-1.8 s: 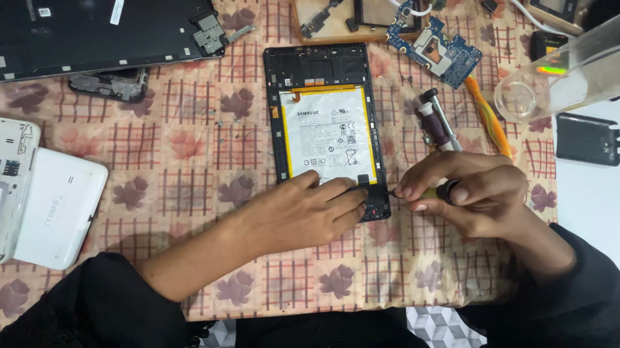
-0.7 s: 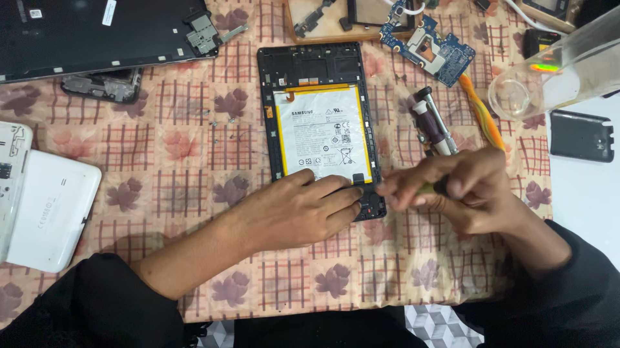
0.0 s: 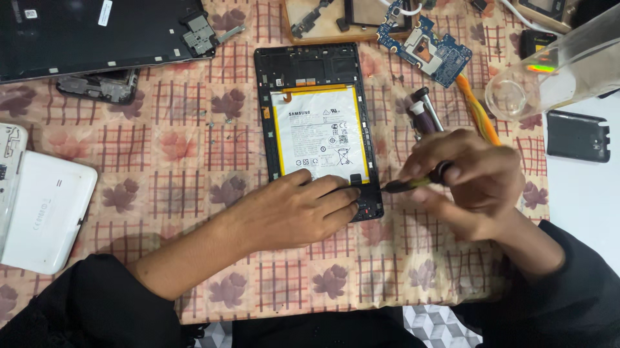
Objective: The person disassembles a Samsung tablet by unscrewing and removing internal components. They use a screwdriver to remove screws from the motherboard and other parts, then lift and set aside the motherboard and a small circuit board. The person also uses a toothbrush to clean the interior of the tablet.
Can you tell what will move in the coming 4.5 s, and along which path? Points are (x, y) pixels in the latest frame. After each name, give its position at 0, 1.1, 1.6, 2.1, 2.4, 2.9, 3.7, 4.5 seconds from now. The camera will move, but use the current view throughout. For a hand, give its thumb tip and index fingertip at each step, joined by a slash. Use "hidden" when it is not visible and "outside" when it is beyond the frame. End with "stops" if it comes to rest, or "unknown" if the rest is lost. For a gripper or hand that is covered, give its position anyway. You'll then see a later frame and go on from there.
black and yellow-green precision screwdriver: (417, 182) (420, 182) (420, 184) (428, 186) (436, 194) (426, 187) (422, 182) (420, 195)
left hand: (336, 217)/(341, 208) (336, 217)/(341, 208) (336, 215)/(340, 208) (338, 221)/(343, 208) (343, 220)/(353, 201) (324, 210)/(342, 203) stops
right hand: (420, 193)/(456, 170) (425, 195)/(459, 173) (414, 202)/(454, 172) (430, 199)/(464, 174) (438, 202)/(481, 181) (421, 201)/(452, 177) (419, 194)/(458, 168) (409, 215)/(448, 188)

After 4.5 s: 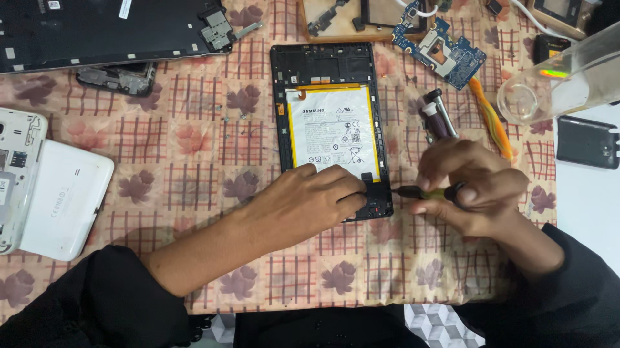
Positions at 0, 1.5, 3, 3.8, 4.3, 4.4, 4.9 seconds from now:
black and yellow-green precision screwdriver: (433, 193) (441, 181) (435, 183) (456, 194) (444, 217) (444, 218) (434, 226)
left hand: (332, 205)/(354, 197) (331, 205)/(353, 197) (331, 205)/(353, 197) (263, 124)/(292, 125) (206, 105)/(222, 100) (207, 104)/(222, 100) (343, 209)/(353, 206)
right hand: (419, 213)/(462, 188) (446, 186)/(481, 169) (432, 199)/(468, 172) (441, 204)/(507, 176) (434, 235)/(473, 208) (434, 233)/(473, 208) (432, 241)/(468, 223)

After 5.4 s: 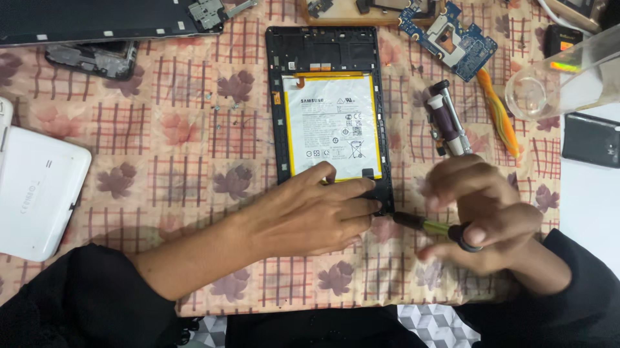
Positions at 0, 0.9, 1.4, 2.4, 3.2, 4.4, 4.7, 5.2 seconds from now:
black and yellow-green precision screwdriver: (435, 228) (441, 223) (439, 223) (440, 224) (442, 221) (443, 230) (453, 231) (515, 168)
left hand: (351, 229)/(352, 217) (349, 240)/(355, 226) (349, 238)/(356, 221) (348, 237)/(360, 220) (347, 234)/(358, 221) (347, 234)/(356, 222) (347, 236)/(358, 221) (361, 221)/(373, 218)
right hand: (427, 236)/(475, 221) (444, 234)/(483, 225) (432, 239)/(482, 222) (436, 234)/(484, 222) (441, 230)/(483, 221) (439, 246)/(477, 236) (453, 245)/(494, 240) (502, 169)/(598, 160)

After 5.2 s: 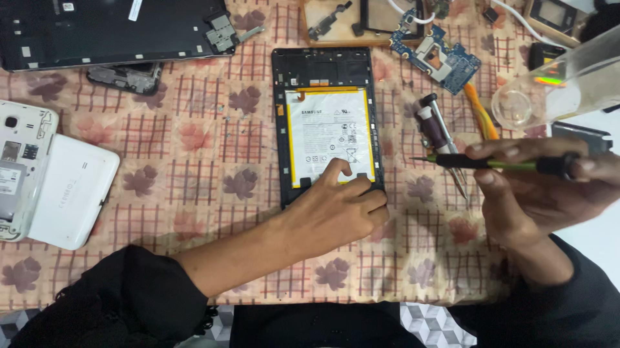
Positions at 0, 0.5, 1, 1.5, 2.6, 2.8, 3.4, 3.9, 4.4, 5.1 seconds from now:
black and yellow-green precision screwdriver: (501, 163) (489, 156) (476, 161) (469, 160) (327, 176) (327, 179) (309, 187) (318, 191) (315, 190) (302, 184)
left hand: (361, 217)/(372, 214) (373, 214)/(372, 202) (215, 102)/(220, 100) (200, 104)/(210, 102) (301, 195)/(321, 99) (301, 192)/(322, 99) (307, 194)/(318, 101) (305, 200)/(319, 103) (305, 194)/(318, 105) (295, 201)/(323, 106)
right hand: (491, 166)/(573, 152) (478, 158)/(551, 146) (467, 165)/(533, 148) (458, 165)/(519, 149) (324, 191)/(352, 163) (325, 196)/(349, 167) (315, 202)/(326, 178) (315, 199)/(334, 179) (316, 191)/(326, 177) (305, 199)/(307, 171)

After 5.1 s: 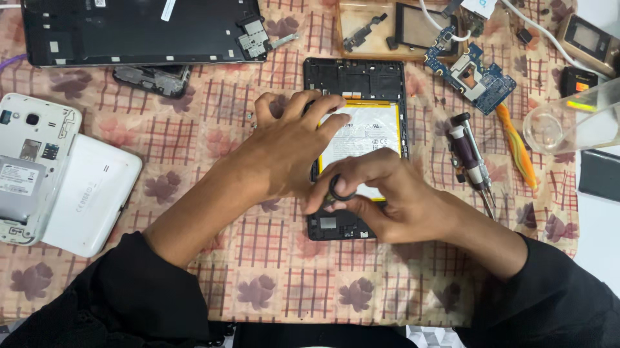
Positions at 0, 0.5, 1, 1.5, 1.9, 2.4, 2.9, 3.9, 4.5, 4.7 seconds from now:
black and yellow-green precision screwdriver: (332, 193) (325, 192) (328, 188) (328, 194) (328, 193) (329, 190) (378, 175) (386, 343) (327, 222) (330, 226)
left hand: (314, 209)/(346, 118) (315, 199)/(344, 116) (318, 204)/(344, 118) (321, 203)/(343, 119) (319, 203)/(343, 118) (321, 190)/(341, 118) (317, 197)/(326, 182) (258, 101)/(257, 106) (269, 111)/(272, 124) (274, 110)/(273, 122)
right hand: (333, 208)/(341, 181) (333, 212)/(342, 178) (337, 206)/(346, 174) (331, 217)/(341, 185) (326, 214)/(337, 184) (331, 208)/(340, 177) (377, 189)/(428, 159) outside (322, 240)/(348, 215) (323, 243)/(345, 218)

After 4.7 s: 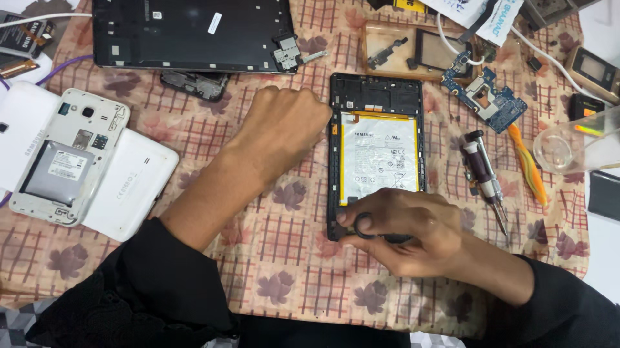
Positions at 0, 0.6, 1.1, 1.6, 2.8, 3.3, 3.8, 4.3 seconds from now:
left hand: (302, 118)/(299, 129) (294, 118)/(296, 129) (345, 201)/(325, 174) (334, 215)/(328, 173) (332, 215)/(323, 176) (329, 209)/(321, 176) (330, 214)/(322, 177) (330, 206)/(327, 175)
right hand: (347, 244)/(372, 219) (351, 238)/(365, 229) (367, 236)/(378, 230) (352, 243)/(367, 237) (371, 226)/(373, 220) (361, 236)/(368, 213) (367, 230)/(372, 216) (351, 250)/(359, 227)

